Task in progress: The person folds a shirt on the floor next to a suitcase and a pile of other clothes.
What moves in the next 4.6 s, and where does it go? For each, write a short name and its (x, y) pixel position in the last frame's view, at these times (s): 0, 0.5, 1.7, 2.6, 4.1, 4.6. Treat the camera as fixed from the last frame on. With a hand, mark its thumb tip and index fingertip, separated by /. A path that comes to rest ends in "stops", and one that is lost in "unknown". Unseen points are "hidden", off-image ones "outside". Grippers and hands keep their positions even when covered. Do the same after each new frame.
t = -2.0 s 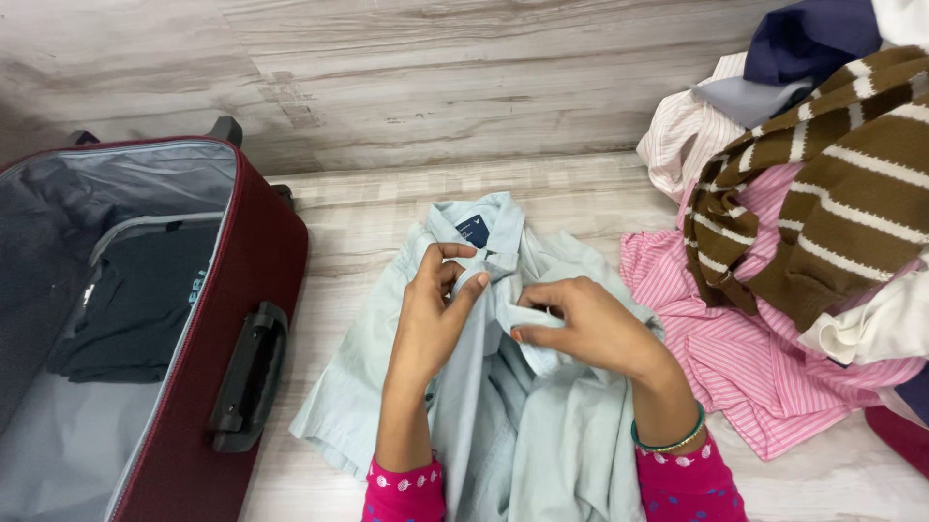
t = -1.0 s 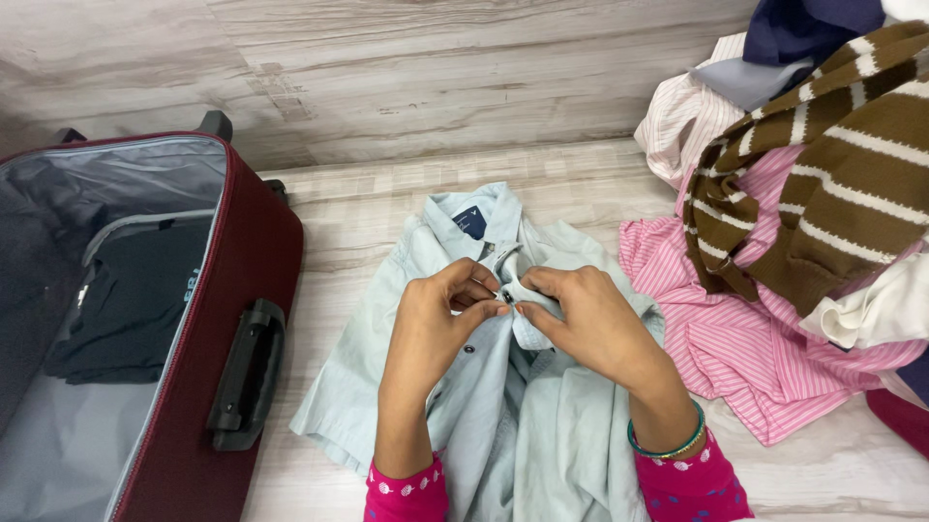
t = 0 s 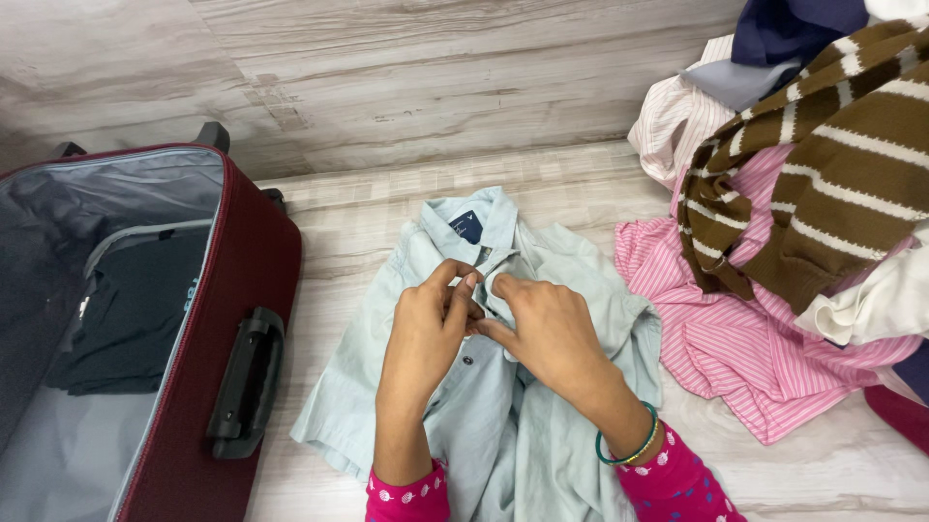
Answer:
left hand: (472, 277)/(481, 279) (474, 267)/(471, 268) (469, 321)/(465, 295) (471, 369)/(470, 342) (498, 265)/(491, 238) (494, 259)/(495, 233)
right hand: (472, 329)/(502, 297) (473, 314)/(487, 288) (504, 361)/(527, 346) (564, 264)/(557, 269) (515, 264)/(520, 248) (517, 265)/(520, 249)

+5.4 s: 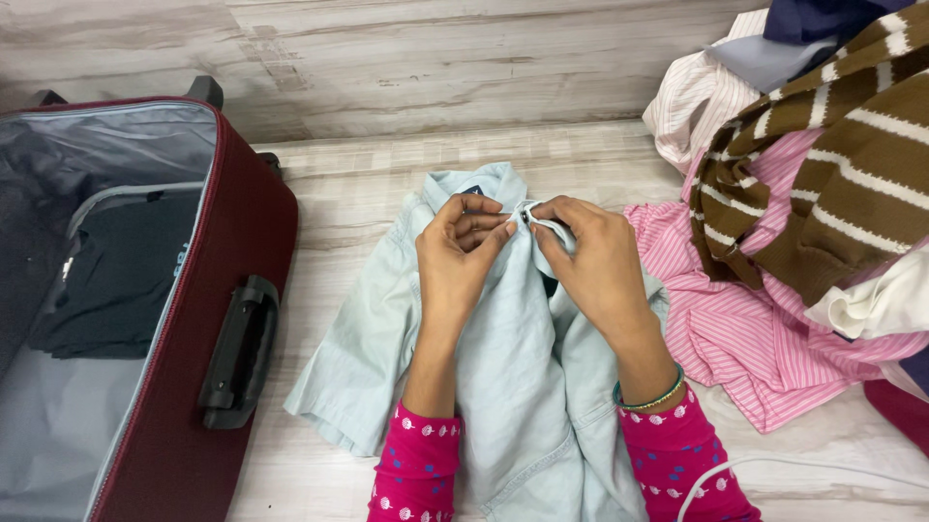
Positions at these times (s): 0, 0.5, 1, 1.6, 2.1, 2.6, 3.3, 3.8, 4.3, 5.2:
left hand: (511, 226)/(497, 210) (496, 213)/(498, 214) (513, 227)/(527, 216) (513, 215)/(508, 225) (504, 214)/(499, 225) (439, 192)/(444, 227) (518, 237)/(490, 232) (514, 221)/(507, 234) (517, 215)/(520, 233) (524, 282)/(514, 253)
right hand: (537, 230)/(537, 215) (518, 242)/(537, 219) (519, 252)/(529, 233) (514, 232)/(524, 228) (509, 235)/(518, 226) (512, 285)/(532, 278) (564, 250)/(542, 254) (554, 247)/(574, 253) (593, 231)/(588, 218) (607, 214)/(608, 211)

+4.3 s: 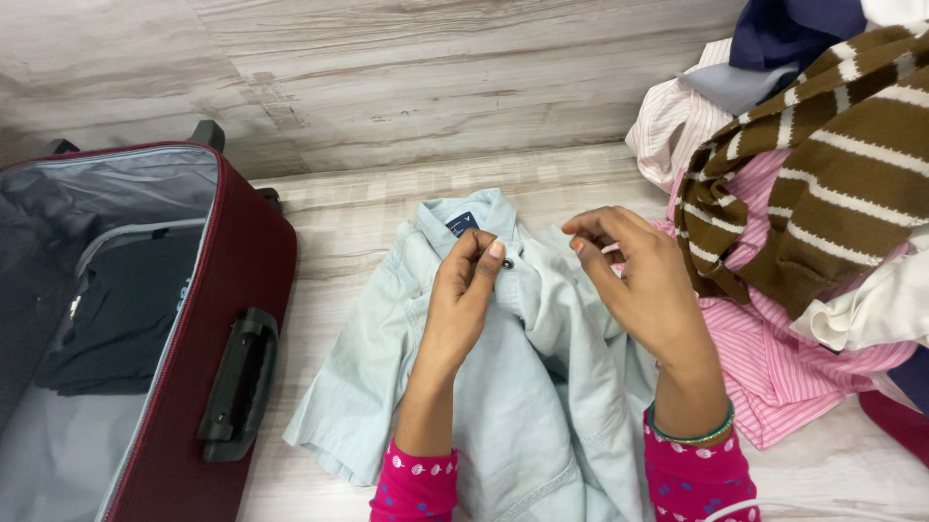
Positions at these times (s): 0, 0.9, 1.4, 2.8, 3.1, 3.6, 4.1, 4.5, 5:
left hand: (499, 242)/(504, 258) (511, 304)/(501, 276) (486, 262)/(475, 270) (509, 298)/(488, 282) (506, 300)/(488, 307) (503, 287)/(489, 295) (496, 303)/(488, 309) (486, 293)/(477, 317) (488, 275)/(474, 315)
right hand: (571, 254)/(566, 241) (584, 237)/(586, 234) (542, 287)/(554, 289) (517, 294)/(522, 276) (524, 283)/(525, 268) (525, 287)/(524, 273) (492, 322)/(526, 286) (499, 307)/(517, 281) (494, 305)/(502, 288)

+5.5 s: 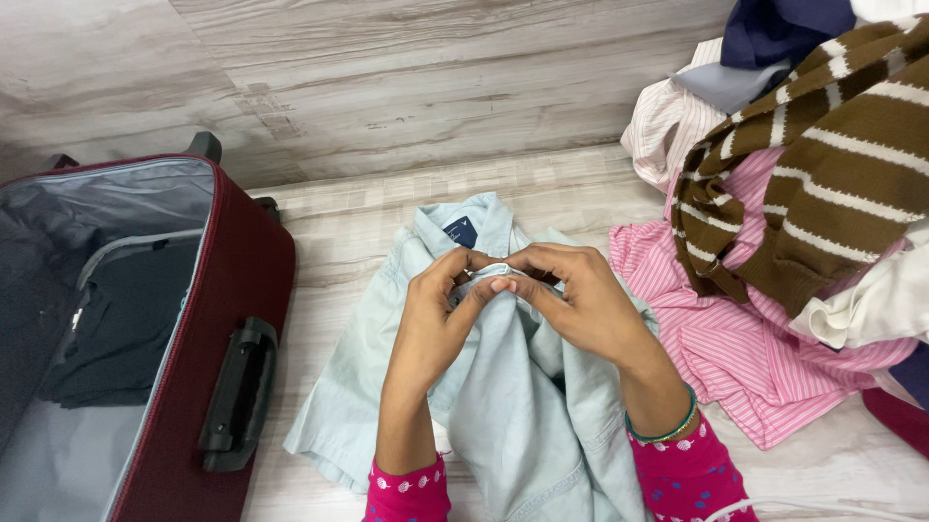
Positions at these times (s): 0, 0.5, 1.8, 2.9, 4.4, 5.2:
left hand: (502, 279)/(496, 274) (497, 267)/(490, 278) (489, 246)/(492, 255) (476, 290)/(460, 283) (508, 287)/(499, 261) (495, 272)/(499, 261)
right hand: (504, 283)/(499, 272) (502, 279)/(504, 270) (581, 220)/(580, 212) (584, 267)/(584, 264) (522, 289)/(527, 275) (509, 303)/(520, 277)

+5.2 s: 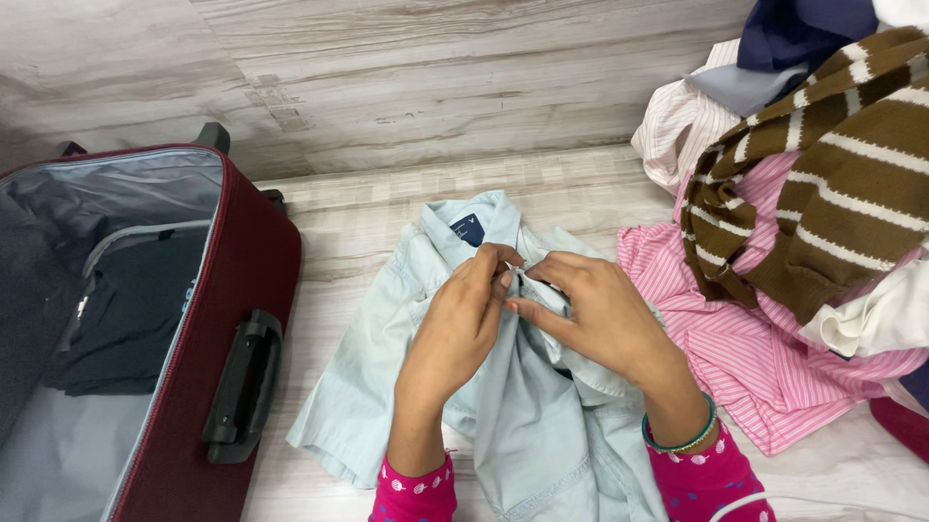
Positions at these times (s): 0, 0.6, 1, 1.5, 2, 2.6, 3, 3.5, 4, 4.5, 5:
light blue button-up shirt: (508, 378) (506, 379) (505, 378) (507, 381) (520, 412) (540, 367) (613, 253) (539, 396) (539, 396) (522, 381) (527, 386)
left hand: (505, 274)/(510, 262) (514, 267)/(499, 257) (521, 290)/(520, 282) (512, 285)/(512, 281) (378, 338)/(414, 305) (356, 214)/(363, 210) outside/(170, 5) (357, 278)/(355, 246) (412, 325)/(411, 276) (455, 266)/(457, 249) (421, 334)/(412, 302)
right hand: (518, 305)/(529, 279) (514, 317)/(522, 297) (530, 299)/(543, 287) (520, 305)/(539, 296) (597, 348)/(576, 332) (652, 207)/(652, 176) outside (735, 357)/(741, 327) (631, 413)/(642, 332) (538, 289)/(563, 276) (609, 382)/(624, 321)

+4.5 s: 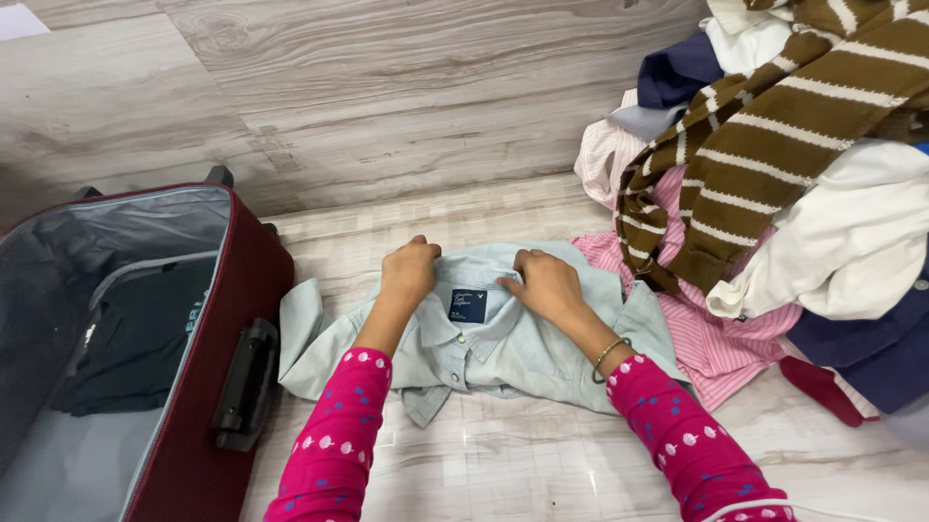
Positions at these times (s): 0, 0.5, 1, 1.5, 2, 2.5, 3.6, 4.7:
light blue button-up shirt: (486, 344) (490, 346) (491, 324) (506, 330) (871, 207) (538, 303) (494, 343) (508, 343)
left hand: (435, 271)/(436, 258) (409, 327)/(400, 304) (388, 298)/(374, 253) (404, 177)/(397, 188) outside (326, 172)/(308, 135) (420, 328)/(389, 292) (421, 298)/(398, 270)
right hand: (501, 281)/(521, 272) (560, 351)/(571, 304) (618, 271)/(625, 274) (617, 365)/(581, 339) outside (475, 480)/(413, 424) (566, 250)/(588, 206) (642, 280)/(638, 259)

